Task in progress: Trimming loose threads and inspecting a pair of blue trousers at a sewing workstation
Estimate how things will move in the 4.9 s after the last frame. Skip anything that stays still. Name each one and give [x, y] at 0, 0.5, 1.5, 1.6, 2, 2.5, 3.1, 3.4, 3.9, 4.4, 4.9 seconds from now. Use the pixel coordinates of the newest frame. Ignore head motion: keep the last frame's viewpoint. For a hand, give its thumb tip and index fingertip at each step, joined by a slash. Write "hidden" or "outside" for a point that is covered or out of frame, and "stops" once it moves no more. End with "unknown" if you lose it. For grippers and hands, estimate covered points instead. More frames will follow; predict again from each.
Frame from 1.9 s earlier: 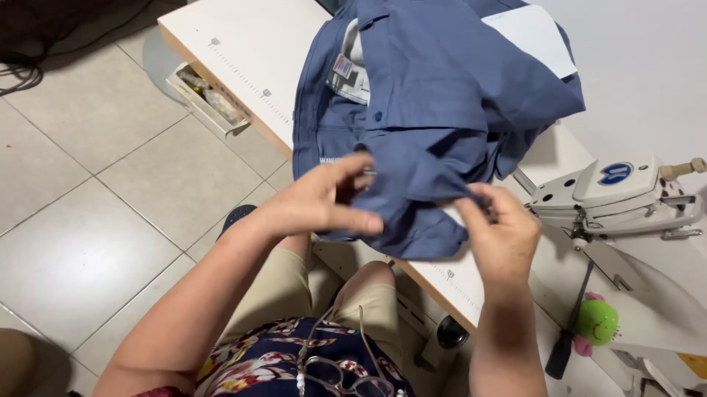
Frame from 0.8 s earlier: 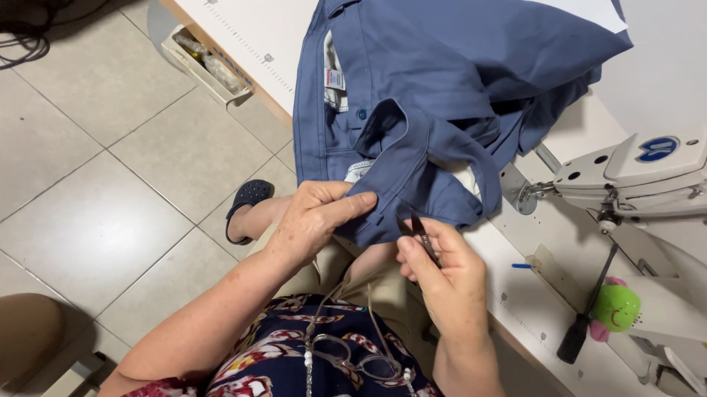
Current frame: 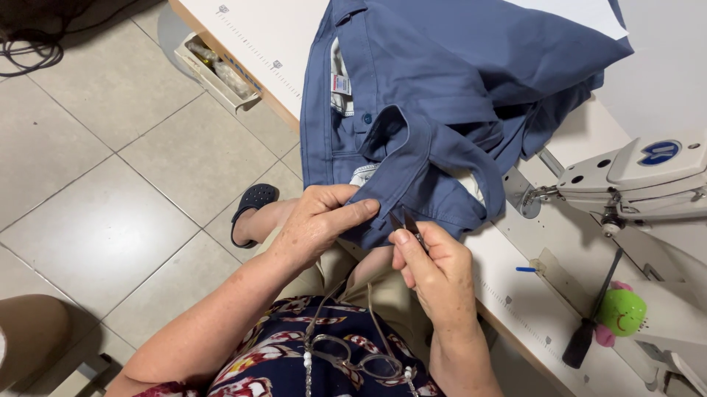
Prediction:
left hand: [375, 204]/[352, 225] [379, 209]/[360, 230] [382, 225]/[364, 227] [381, 224]/[365, 228] [389, 235]/[384, 240] [387, 233]/[378, 238] [386, 229]/[370, 234] [382, 229]/[364, 235] [381, 223]/[363, 233] [386, 230]/[370, 238] [388, 231]/[377, 236]
right hand: [401, 232]/[391, 241] [395, 231]/[386, 240] [391, 236]/[388, 238] [394, 238]/[393, 239] [401, 235]/[400, 233] [405, 235]/[402, 246] [404, 231]/[402, 246] [408, 236]/[402, 246] [411, 239]/[409, 252] [405, 236]/[407, 255] [400, 226]/[402, 252]

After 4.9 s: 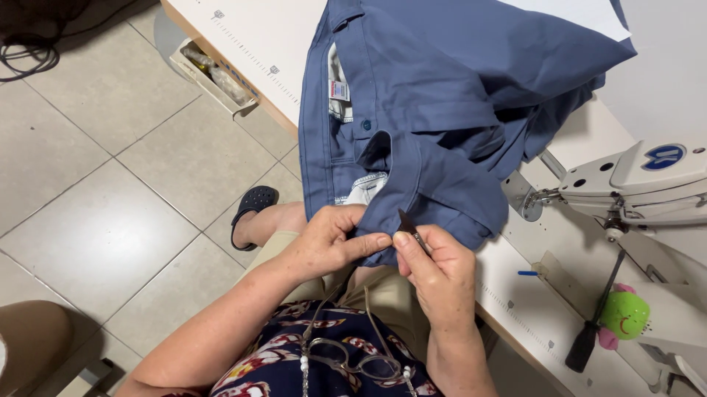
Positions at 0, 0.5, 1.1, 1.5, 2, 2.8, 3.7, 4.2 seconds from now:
black thread snips: [412, 232] [416, 234] [419, 230] [426, 222] [415, 246] [408, 248] [456, 270] [432, 260]
left hand: [387, 239]/[377, 244] [391, 241]/[374, 245] [395, 235]/[372, 241] [398, 231]/[375, 248] [378, 206]/[351, 234] [378, 223]/[357, 237] [370, 223]/[372, 229] [385, 195]/[389, 206]
right hand: [400, 234]/[402, 261] [404, 238]/[403, 252] [408, 231]/[402, 248] [414, 220]/[408, 233] [407, 251]/[409, 271] [396, 251]/[399, 271] [423, 264]/[436, 254] [399, 233]/[410, 238]

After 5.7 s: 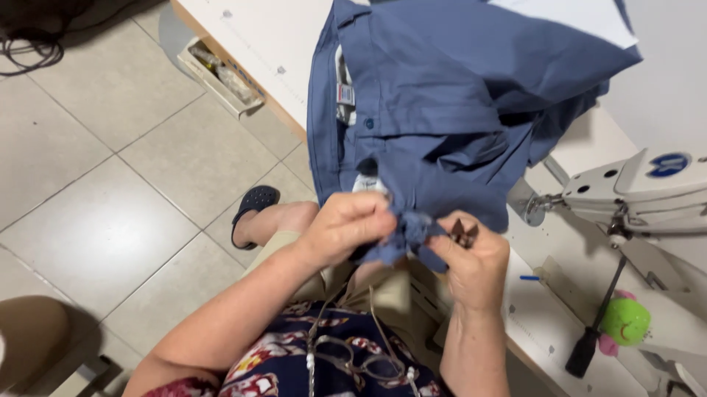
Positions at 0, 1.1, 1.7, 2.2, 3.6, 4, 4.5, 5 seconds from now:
blue trousers: [442, 110] [439, 108] [434, 122] [425, 116] [426, 131] [421, 128] stops
black thread snips: [463, 234] [449, 246] [500, 239] hidden [404, 257] [413, 262] [427, 270] [409, 277]
left hand: [400, 219]/[390, 236] [386, 188]/[382, 217] [381, 236]/[360, 227] [419, 231]/[433, 194] [374, 277]/[381, 259] [384, 273]/[391, 245] [378, 248]/[388, 249] [388, 250]/[359, 276]
right hand: [419, 230]/[435, 223] [423, 232]/[428, 230] [464, 220]/[507, 205] [510, 24]/[490, 4] [385, 240]/[391, 249] [411, 237]/[421, 273] [427, 258]/[407, 263] [406, 283]/[391, 285]

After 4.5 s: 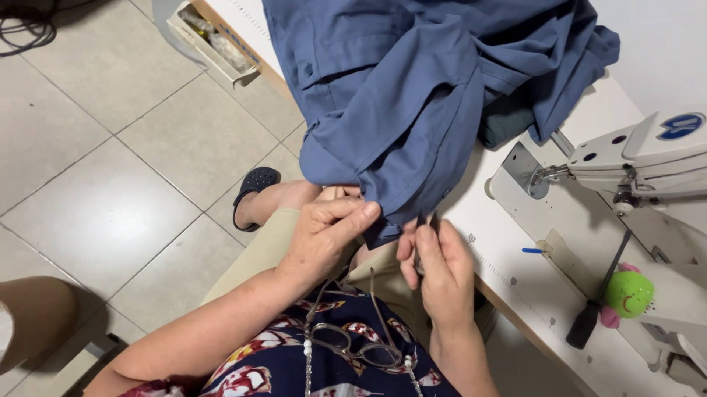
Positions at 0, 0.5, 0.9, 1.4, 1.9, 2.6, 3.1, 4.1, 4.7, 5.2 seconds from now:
blue trousers: [420, 90] [416, 92] [414, 105] [413, 107] [414, 106] [415, 112] [414, 111] [421, 112] stops
black thread snips: [425, 237] [407, 245] [407, 267] [404, 267] [411, 272] [415, 275] [416, 274] [431, 275] [437, 271] [431, 266]
left hand: [376, 216]/[386, 218] [386, 218]/[356, 243] [389, 229]/[361, 254] [392, 242]/[381, 261] [397, 247]/[380, 262] [398, 239]/[376, 269] [403, 246]/[392, 262] [422, 246]/[404, 264] [426, 246]/[403, 262] [408, 244]/[388, 260]
right hand: [425, 225]/[405, 231] [404, 250]/[389, 254] [402, 273]/[389, 282] [398, 272]/[386, 281] [403, 271]/[395, 291] [406, 281]/[403, 260] [408, 280]/[400, 263] [427, 278]/[415, 280] [432, 273]/[424, 293] [426, 271]/[412, 273]

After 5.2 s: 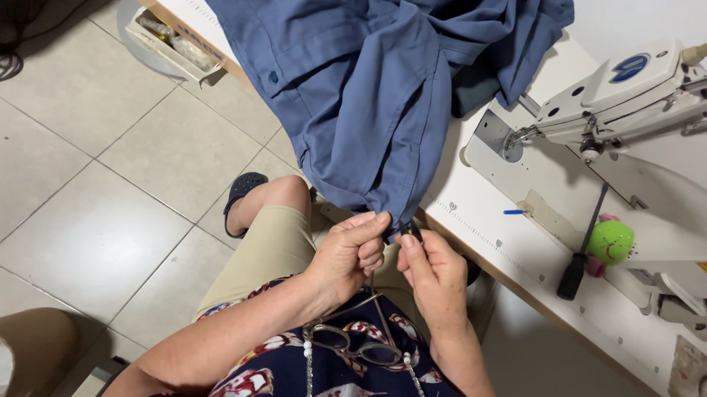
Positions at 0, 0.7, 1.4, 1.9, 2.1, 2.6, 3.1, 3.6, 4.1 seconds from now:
left hand: [386, 215]/[369, 233] [387, 216]/[368, 234] [390, 222]/[370, 235] [390, 219]/[374, 242] [390, 220]/[364, 240] [385, 219]/[366, 251] [384, 217]/[372, 246] [392, 227]/[368, 244] [385, 218]/[361, 236]
right hand: [406, 239]/[394, 244] [410, 242]/[418, 236] [400, 239]/[396, 245] [397, 235]/[393, 246] [396, 237]/[395, 240] [396, 241]/[400, 248] [404, 240]/[404, 249] [401, 237]/[404, 244] [396, 233]/[396, 242]

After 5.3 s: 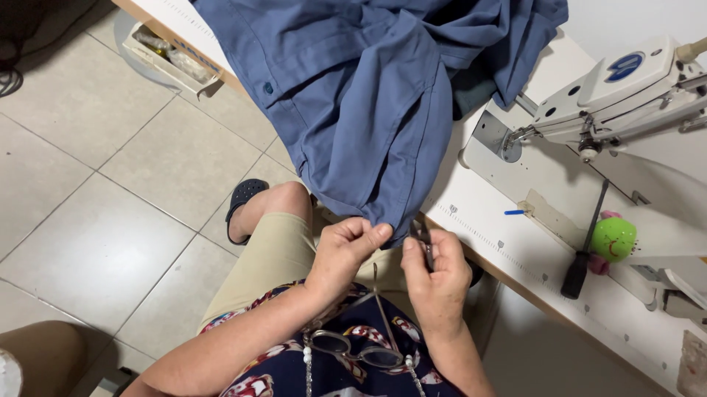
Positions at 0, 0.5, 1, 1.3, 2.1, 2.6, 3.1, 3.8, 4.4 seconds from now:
blue trousers: [376, 94] [380, 81] [428, 52] [480, 19] [416, 118] [434, 111] [414, 93] [417, 102] [413, 126]
black thread snips: [422, 240] [426, 270] hidden hidden hidden hidden hidden [490, 179] [393, 283]
left hand: [388, 227]/[361, 252] [319, 222]/[335, 201] [606, 115]/[616, 77] outside [308, 173]/[282, 141] [372, 124]/[382, 132] [343, 135]/[365, 137] [349, 194]/[355, 190] [366, 221]/[363, 205]
right hand: [410, 242]/[418, 240] [407, 255]/[427, 242] [449, 155]/[476, 156] [609, 84]/[627, 80] outside [521, 90]/[536, 95] [407, 16]/outside [453, 162]/[470, 164] [361, 264]/[382, 246]

